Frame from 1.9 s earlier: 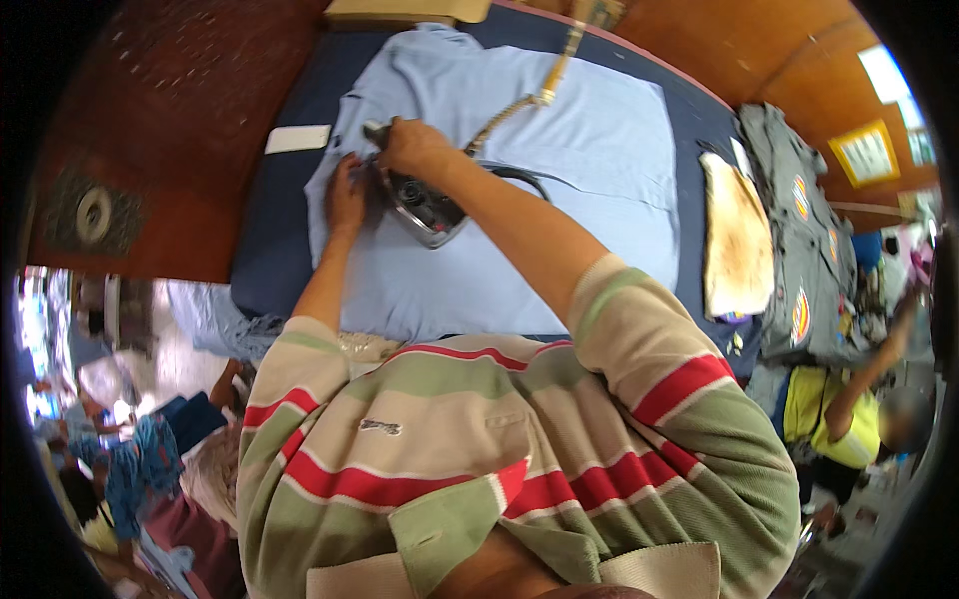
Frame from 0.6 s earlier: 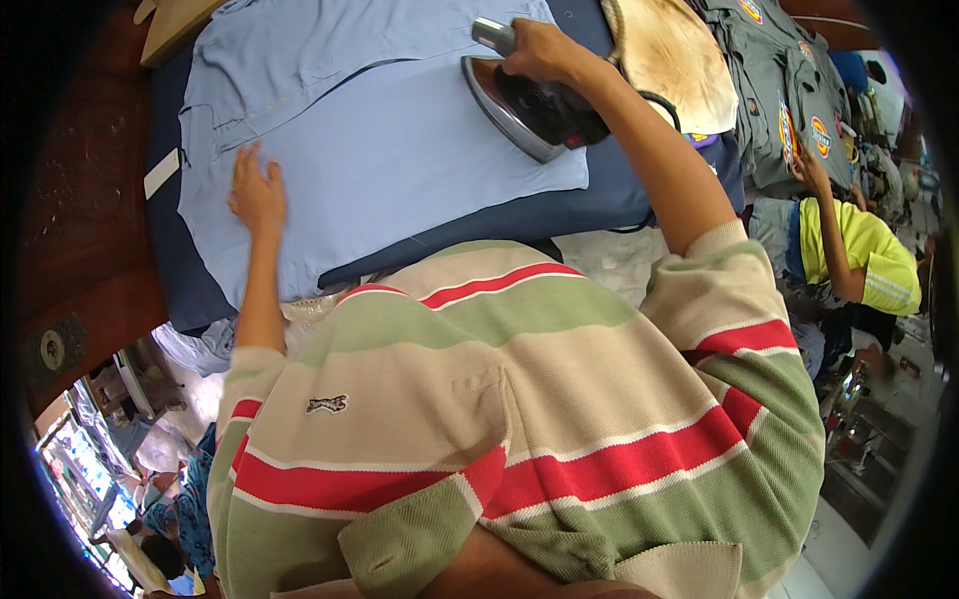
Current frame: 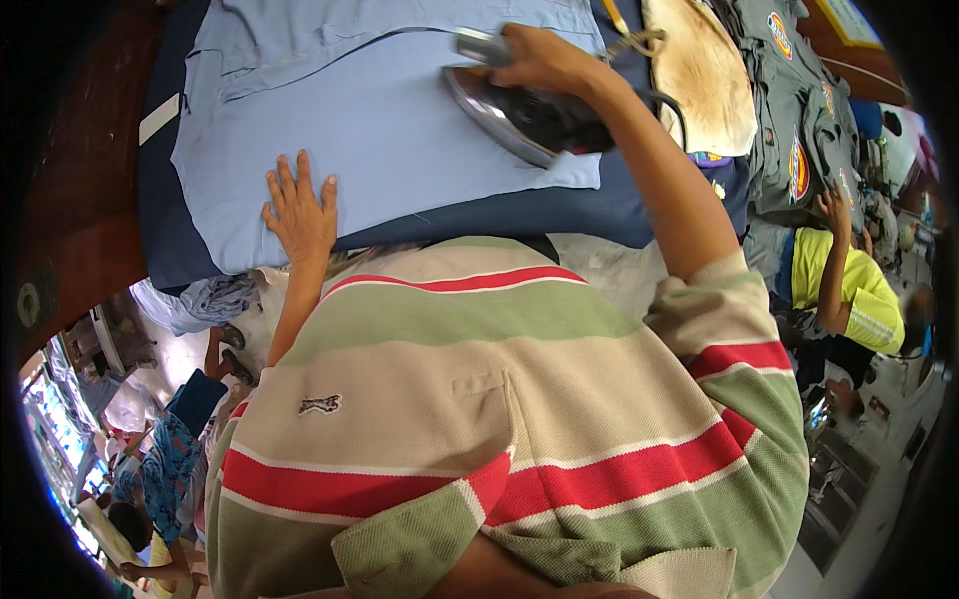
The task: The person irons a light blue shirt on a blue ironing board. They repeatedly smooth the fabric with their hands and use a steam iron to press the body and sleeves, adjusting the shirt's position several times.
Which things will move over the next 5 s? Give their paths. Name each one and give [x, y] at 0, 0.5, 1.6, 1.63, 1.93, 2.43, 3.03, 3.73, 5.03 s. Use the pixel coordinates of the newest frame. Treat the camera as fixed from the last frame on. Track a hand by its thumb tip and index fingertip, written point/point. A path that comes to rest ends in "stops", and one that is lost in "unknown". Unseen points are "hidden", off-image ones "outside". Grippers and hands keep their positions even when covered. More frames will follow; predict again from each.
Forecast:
steam iron: [527, 111] [467, 158] [586, 92] [596, 101] [613, 190] [706, 102] [706, 60] stops
light blue shirt: [375, 82] [375, 82] [375, 82] [375, 82] [375, 82] [375, 82] [391, 74] [401, 64] [392, 80]
right hand: [497, 78]/[503, 49] [438, 160]/[427, 132] [561, 56]/[571, 33] [580, 63]/[587, 40] [611, 168]/[620, 137] [711, 69]/[717, 56] [603, 15]/[603, 6] outside outside

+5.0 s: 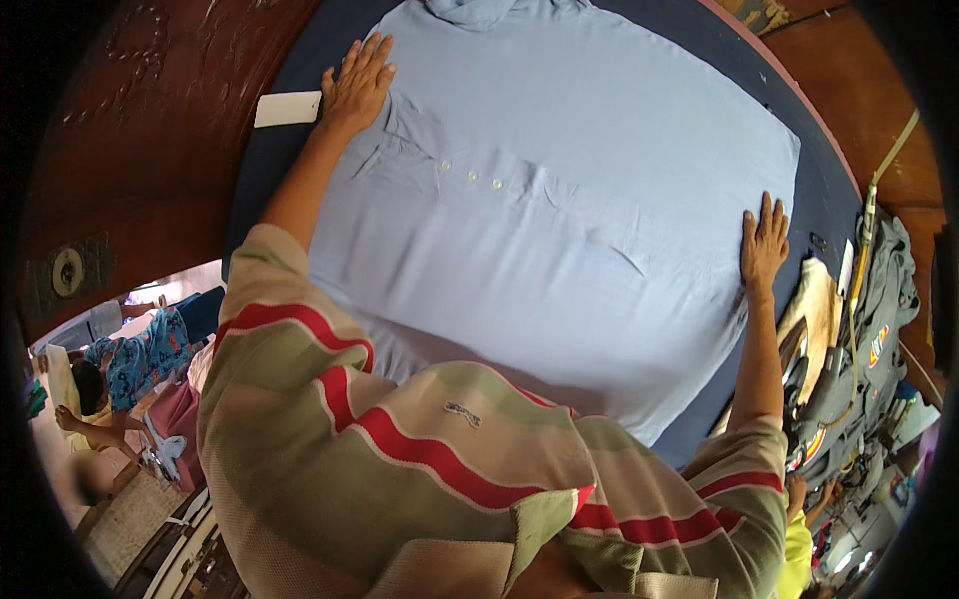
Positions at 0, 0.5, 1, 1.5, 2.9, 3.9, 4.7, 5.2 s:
left hand: [390, 68]/[387, 37] [402, 136]/[402, 98] [498, 196]/[514, 158] [523, 185]/[524, 172] [509, 189]/[498, 183] [527, 192]/[530, 179] [517, 214]/[520, 210] [532, 171]/[530, 161]
right hand: [747, 214]/[767, 194] [716, 288]/[744, 260] [677, 277]/[703, 249] [623, 209]/[631, 212] [619, 228]/[624, 229] [590, 228]/[596, 215] [585, 246]/[587, 238] [589, 244]/[590, 239]

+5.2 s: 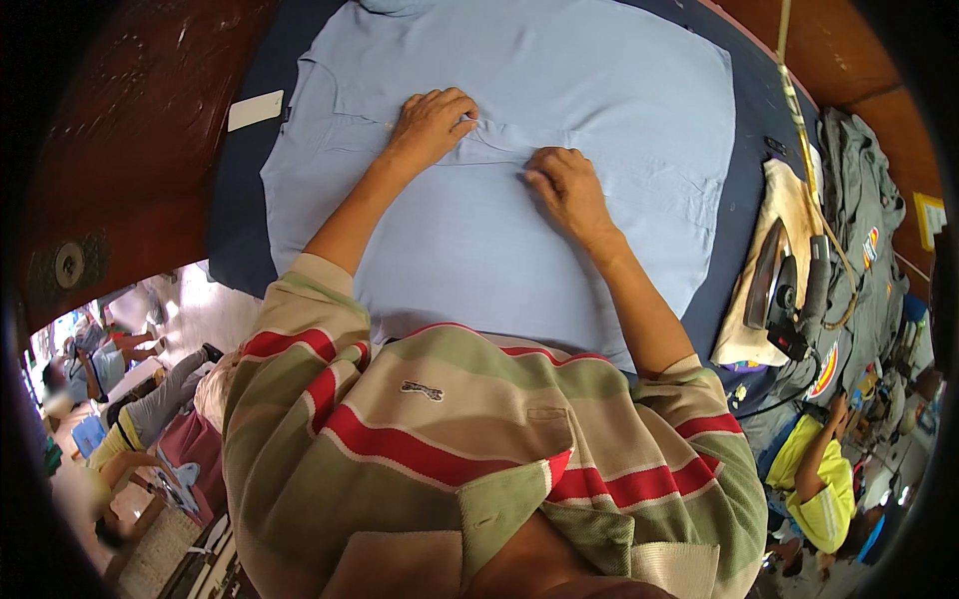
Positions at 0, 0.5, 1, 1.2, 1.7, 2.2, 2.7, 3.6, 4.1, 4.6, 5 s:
left hand: [472, 125]/[469, 117] [466, 112]/[462, 109] [465, 103]/[460, 95] [411, 103]/[407, 85] [363, 124]/[358, 94] [368, 122]/[359, 92] [482, 139]/[481, 116] [471, 153]/[479, 113] [403, 124]/[404, 92] [406, 140]/[380, 93] [403, 153]/[391, 104]
right hand: [535, 175]/[535, 170] [679, 166]/[694, 142] [682, 168]/[700, 143] [683, 173]/[700, 144] [670, 193]/[686, 159] [672, 192]/[690, 158] [533, 126]/[537, 115] [551, 162]/[538, 121] [548, 154]/[540, 121] [549, 164]/[545, 122] [548, 167]/[544, 123]

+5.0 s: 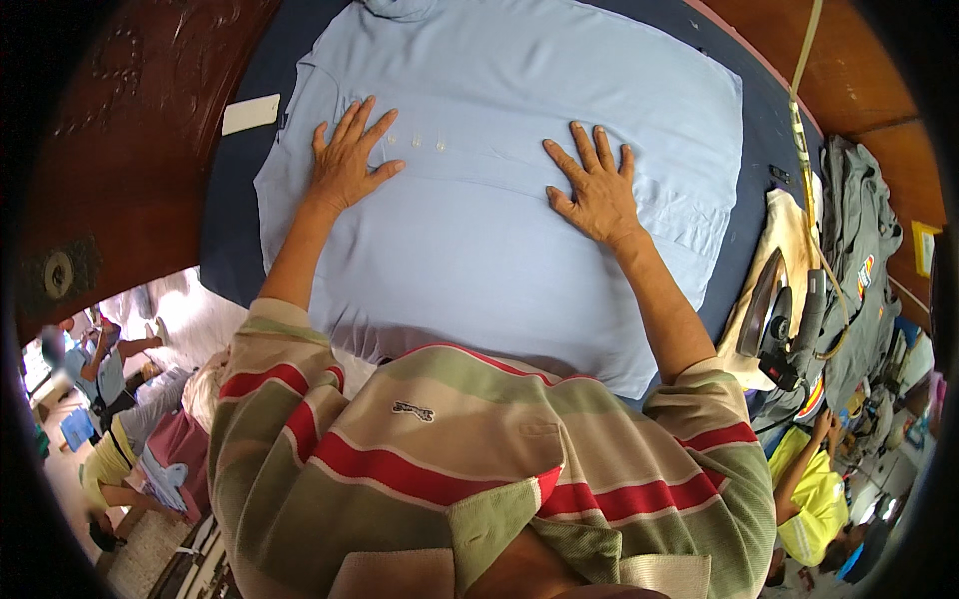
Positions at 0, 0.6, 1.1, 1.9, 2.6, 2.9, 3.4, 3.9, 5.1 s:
steam iron: [778, 319] [778, 319] [778, 319] [778, 319] [778, 319] [778, 319] [778, 319] [778, 319] [639, 209]
light blue shirt: [494, 172] [507, 190] stops
left hand: [402, 165]/[392, 113] [492, 174]/[509, 135] [485, 181]/[506, 133] [495, 179]/[522, 149] [492, 179]/[522, 145] [491, 179]/[519, 145] [491, 182]/[515, 145] [478, 175]/[516, 145] [489, 173]/[523, 140]
right hand: [551, 188]/[549, 143] [550, 183]/[548, 143] [547, 188]/[547, 142] [683, 220]/[693, 198] [681, 226]/[704, 195] [679, 217]/[700, 187] [574, 204]/[593, 154] [591, 206]/[614, 159] [641, 190]/[656, 156]

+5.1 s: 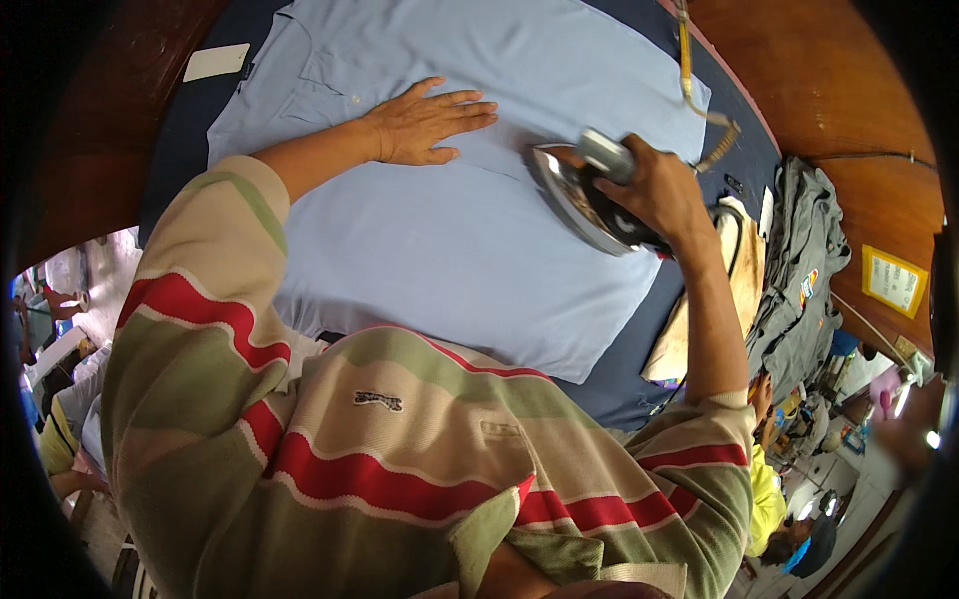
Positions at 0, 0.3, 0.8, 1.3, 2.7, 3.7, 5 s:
steam iron: [602, 198] [568, 170] [570, 200] [531, 182] [507, 137] [476, 176] [625, 199]
left hand: [451, 148]/[491, 119] [460, 146]/[495, 110] [332, 105]/[344, 69] [334, 105]/[346, 69] [338, 105]/[347, 67] [342, 102]/[350, 64] [493, 172]/[500, 168]
right hand: [605, 180]/[623, 151] [563, 145]/[583, 126] [571, 204]/[589, 176] [518, 170]/[562, 162] [482, 85]/[528, 87] [442, 151]/[476, 130] [624, 168]/[646, 159]

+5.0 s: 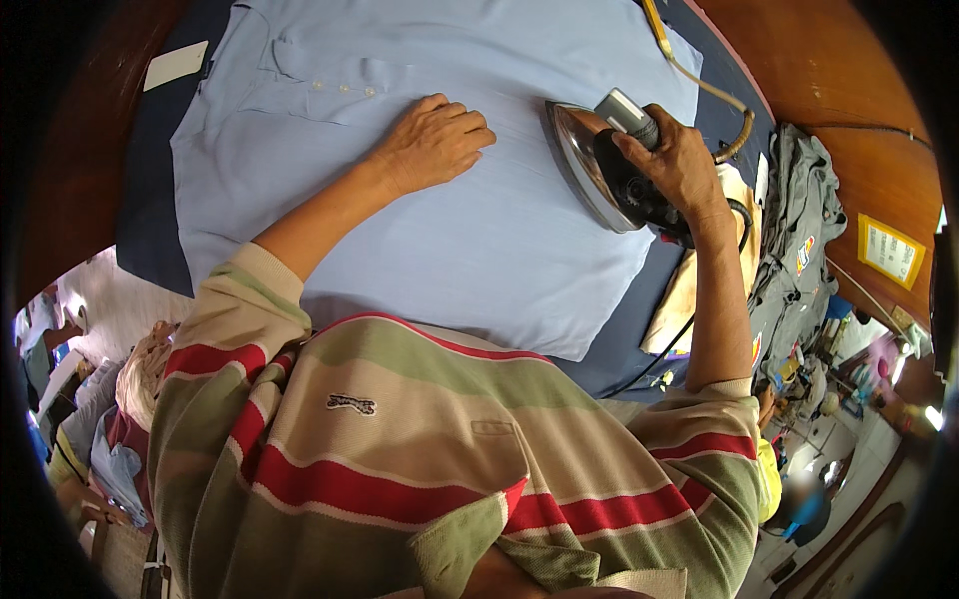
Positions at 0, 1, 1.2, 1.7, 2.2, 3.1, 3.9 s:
steam iron: [617, 169] [732, 262] [732, 277] stops
light blue shirt: [450, 157] [450, 157] [450, 157] [450, 157] [458, 151] [463, 150] [469, 146]
left hand: [471, 147]/[479, 142] [293, 74]/[296, 55] [312, 68]/[316, 37] [422, 124]/[437, 84] [492, 139]/[493, 130] [501, 141]/[510, 116] [425, 131]/[445, 88]
right hand: [613, 135]/[636, 125] [754, 219]/[787, 218] [629, 172]/[654, 146] [550, 178]/[561, 151] [527, 155]/[536, 149] [522, 145]/[532, 137] [523, 163]/[531, 136]

